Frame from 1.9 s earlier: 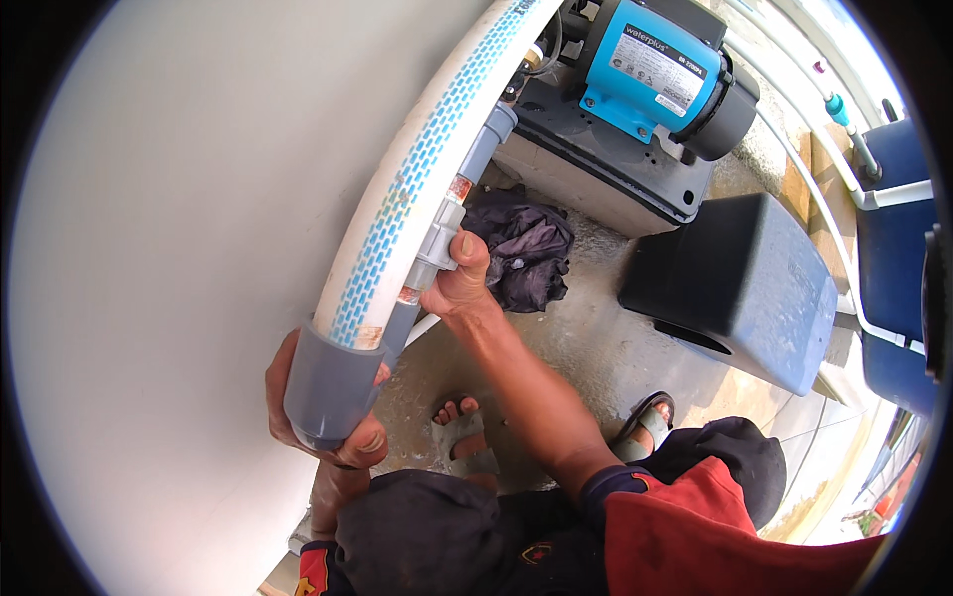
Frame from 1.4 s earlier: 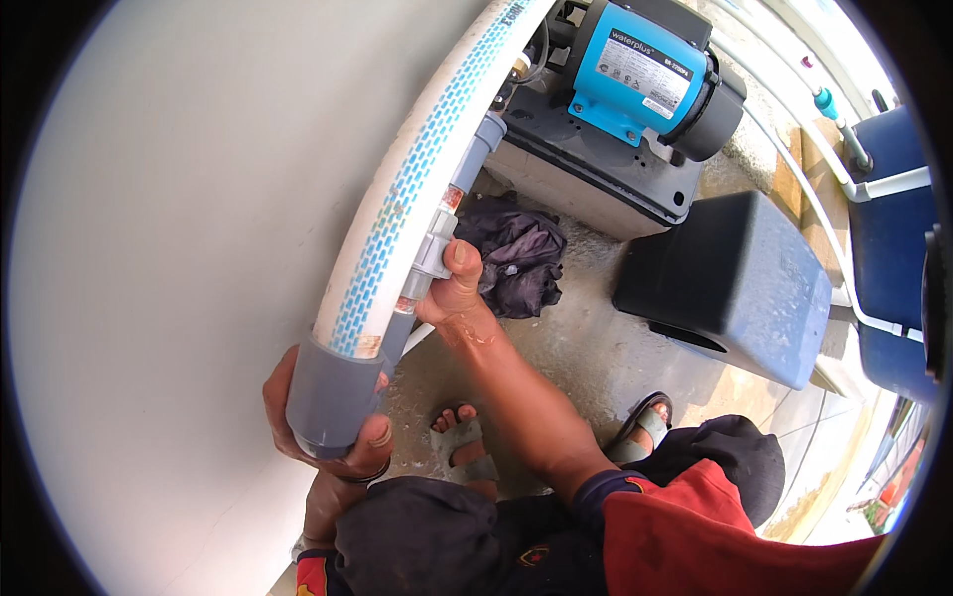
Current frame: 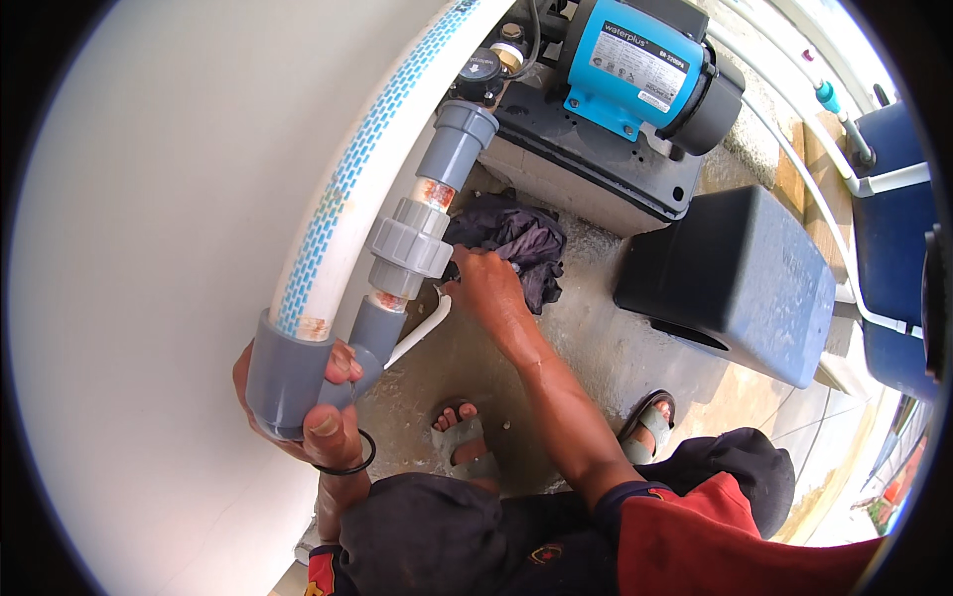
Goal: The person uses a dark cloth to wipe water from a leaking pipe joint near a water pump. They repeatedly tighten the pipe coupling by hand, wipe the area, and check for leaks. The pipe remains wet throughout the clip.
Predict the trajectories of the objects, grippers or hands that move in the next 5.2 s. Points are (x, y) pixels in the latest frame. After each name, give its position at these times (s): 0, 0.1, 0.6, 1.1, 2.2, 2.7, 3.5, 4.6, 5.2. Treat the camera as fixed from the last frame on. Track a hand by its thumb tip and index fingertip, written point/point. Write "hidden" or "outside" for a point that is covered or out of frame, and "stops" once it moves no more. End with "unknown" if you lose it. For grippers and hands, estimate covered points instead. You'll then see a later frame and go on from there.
dark cloth: (518, 241) (518, 241) (518, 241) (518, 241) (505, 253) (516, 288) (517, 269) (464, 250) (447, 238)
white pipe with blue print and gray elbow: (350, 186) (346, 188) (325, 184) (342, 189) (368, 95) stops
left hand: (320, 429)/(280, 330) (317, 427)/(279, 328) (283, 425)/(303, 341) (314, 427)/(277, 316) (361, 325)/(379, 311) (446, 319)/(455, 306) (476, 352)/(461, 308) (341, 244)/(344, 220) (359, 406)/(375, 419)
right hand: (439, 283)/(444, 257) (439, 263)/(444, 246) (458, 196)/(385, 209) (468, 196)/(415, 211) (487, 275)/(491, 267) (472, 350)/(470, 341) (484, 277)/(512, 215) (471, 249)/(444, 239) (470, 257)/(400, 214)

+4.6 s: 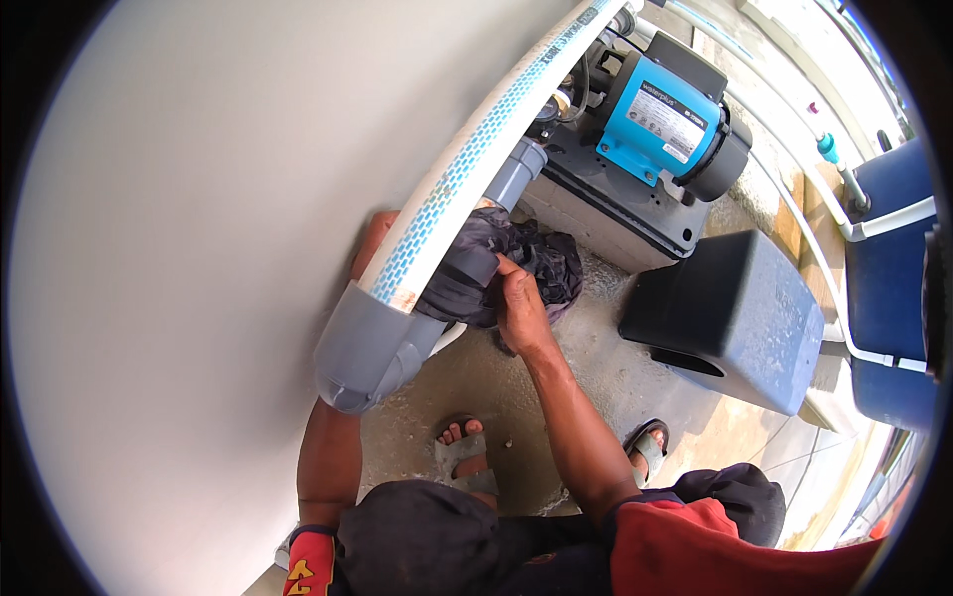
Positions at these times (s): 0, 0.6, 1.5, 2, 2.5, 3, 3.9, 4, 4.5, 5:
dark cloth: (499, 268) (485, 256) (513, 258) (504, 265) (526, 244) (537, 281) stops
gray ribbed pipe coupling: (459, 256) (459, 256) (459, 256) (459, 256) (459, 256) (463, 255) (408, 275) (404, 276) (405, 274) hidden
left hand: (381, 249)/(384, 228) (384, 404)/(395, 419) (433, 180)/(429, 224) (423, 184)/(434, 232) (561, 323)/(534, 269) (478, 254)/(437, 208) (444, 187)/(384, 229) (442, 185)/(380, 232) (438, 200)/(381, 234) (458, 214)/(395, 237)
right hand: (504, 268)/(475, 258) (504, 274)/(439, 229) (444, 262)/(417, 236) (431, 243)/(422, 231) (529, 235)/(529, 274) (517, 214)/(466, 218) (394, 205)/(366, 214) (392, 206)/(366, 214) (393, 219)/(368, 224) (412, 219)/(390, 218)

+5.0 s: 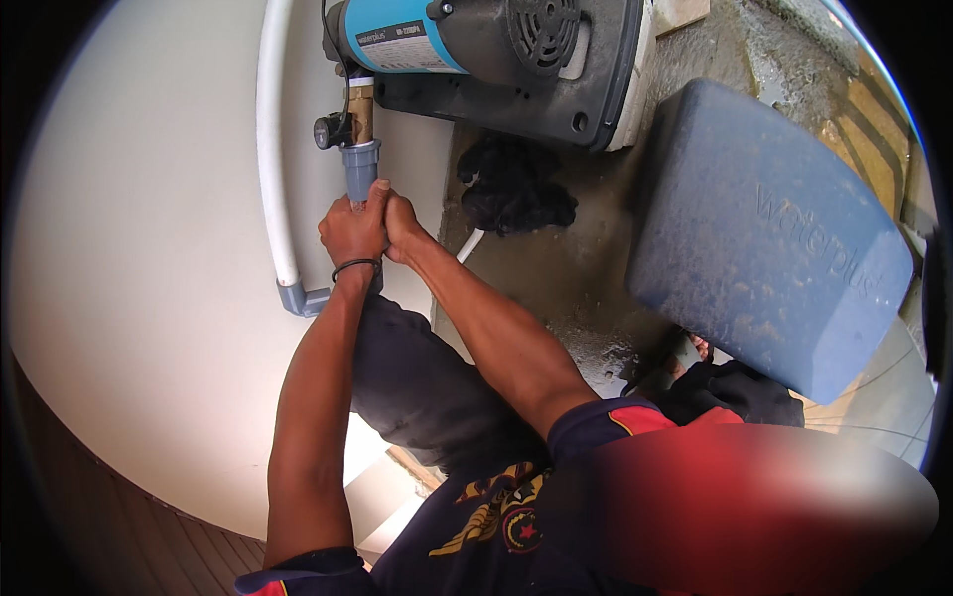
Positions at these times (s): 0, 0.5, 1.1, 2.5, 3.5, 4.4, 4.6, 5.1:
dark cloth: (514, 186) (514, 186) (514, 186) (480, 190) (469, 201) stops
white pipe with blue print and gray elbow: (270, 134) (270, 134) (270, 134) (270, 134) (323, 195) (348, 165) (346, 164) (387, 155)
left hand: (385, 180)/(362, 209) (394, 184)/(372, 209) (407, 186)/(388, 205) (364, 352)/(392, 336) (357, 251)/(403, 251) (290, 328)/(322, 267) (309, 357)/(317, 281) (362, 335)/(325, 287)
right hand: (374, 186)/(355, 197) (383, 187)/(364, 199) (403, 189)/(383, 203) (448, 184)/(461, 175) (424, 190)/(414, 200) (390, 206)/(397, 200) (356, 219)/(380, 194) (375, 211)/(374, 199)

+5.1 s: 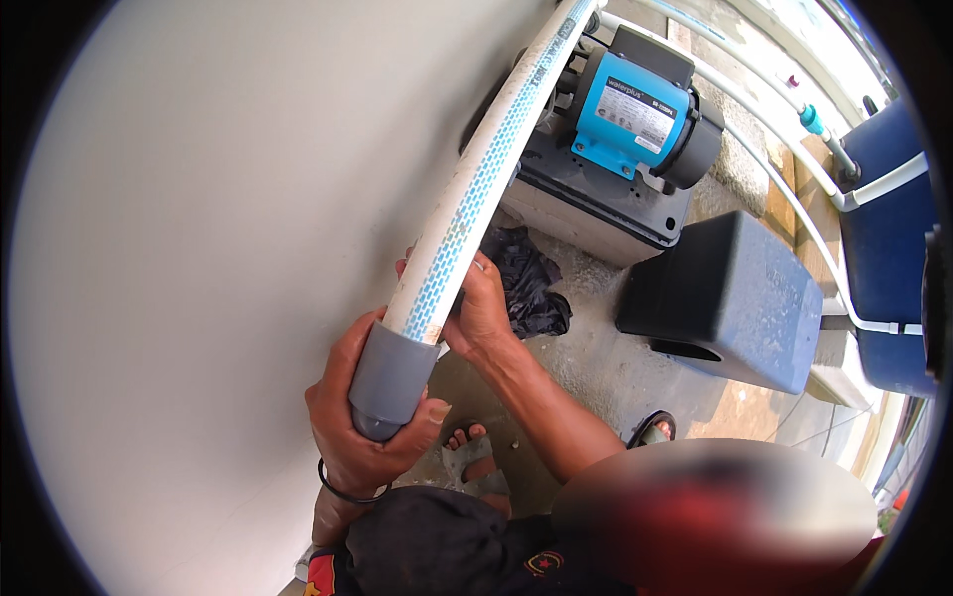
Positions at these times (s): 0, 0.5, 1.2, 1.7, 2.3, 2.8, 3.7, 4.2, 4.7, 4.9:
white pipe with blue print and gray elbow: (472, 197) (447, 195) (430, 175) (422, 170) stops
left hand: (437, 404)/(380, 314) (407, 393)/(355, 308) (352, 429)/(351, 313) (347, 424)/(342, 304) (341, 419)/(352, 336) (338, 421)/(352, 339) (336, 421)/(350, 336) stops
right hand: (441, 249)/(424, 240) (435, 260)/(424, 242) (440, 255)/(423, 246) (500, 240)/(437, 244) (470, 271)/(445, 276) (458, 275)/(441, 279) (454, 265)/(435, 268) (454, 269)/(437, 269) (501, 255)/(440, 247) (508, 254)/(442, 242)

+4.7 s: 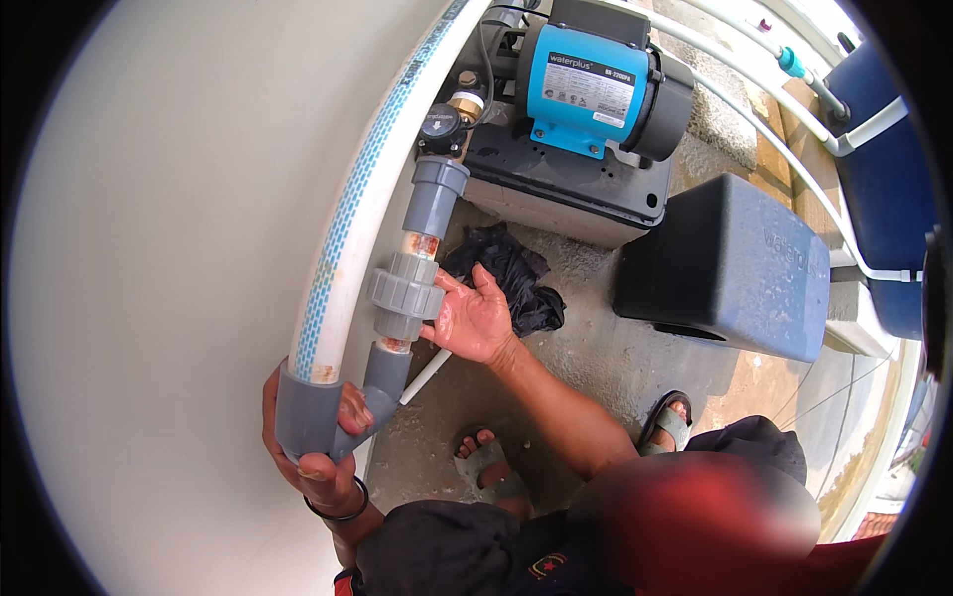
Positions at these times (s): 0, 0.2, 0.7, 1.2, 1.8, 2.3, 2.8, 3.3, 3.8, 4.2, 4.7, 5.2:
white pipe with blue print and gray elbow: (353, 201) (351, 202) (352, 230) (358, 243) (359, 251) (364, 245) (367, 248) (368, 222) stops
left hand: (306, 480)/(318, 379) (307, 479)/(317, 376) (320, 483)/(310, 351) (326, 482)/(324, 341) (331, 481)/(325, 341) (335, 482)/(325, 339) (339, 481)/(327, 339) (261, 461)/(318, 329) (356, 326)/(405, 278) (375, 320)/(408, 269) (395, 302)/(429, 263) (377, 304)/(407, 261)
right hand: (478, 260)/(415, 261) (484, 258)/(415, 256) (451, 287)/(436, 296) (440, 293)/(428, 300) (441, 290)/(431, 291) (446, 280)/(440, 282) (444, 289)/(424, 294) (479, 244)/(446, 263) (456, 246)/(474, 272) (446, 253)/(466, 268) (442, 261)/(460, 265) (446, 266)/(457, 264)

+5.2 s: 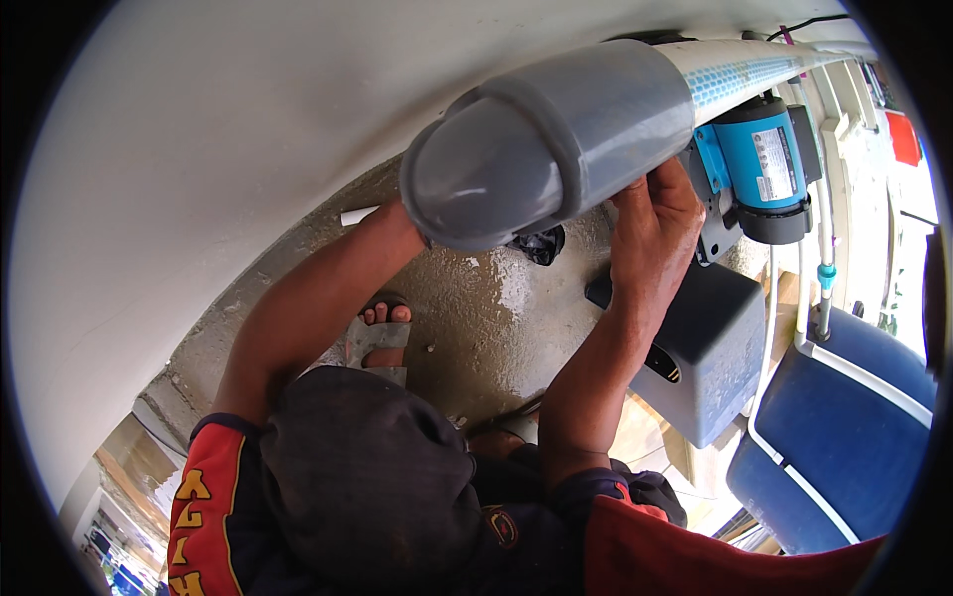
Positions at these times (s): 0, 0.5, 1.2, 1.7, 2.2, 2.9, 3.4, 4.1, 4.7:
white pipe with blue print and gray elbow: (718, 74) (718, 74) (718, 74) (718, 74) (718, 74) (718, 74) (700, 55) (791, 93) (787, 111)
left hand: (509, 103)/(569, 101) (519, 106)/(574, 115) (538, 76)/(576, 85) (561, 90)/(568, 87) (566, 105)/(556, 105) (582, 110)/(559, 65) outside/(516, 58) (447, 265)/(401, 187) (458, 300)/(425, 143)
right hand: (621, 144)/(615, 150) (639, 133)/(641, 140) (551, 176)/(613, 117) (652, 138)/(607, 121) (650, 124)/(607, 103) (503, 164)/(505, 147) (518, 172)/(423, 135) (520, 171)/(417, 132) (514, 168)/(419, 145)

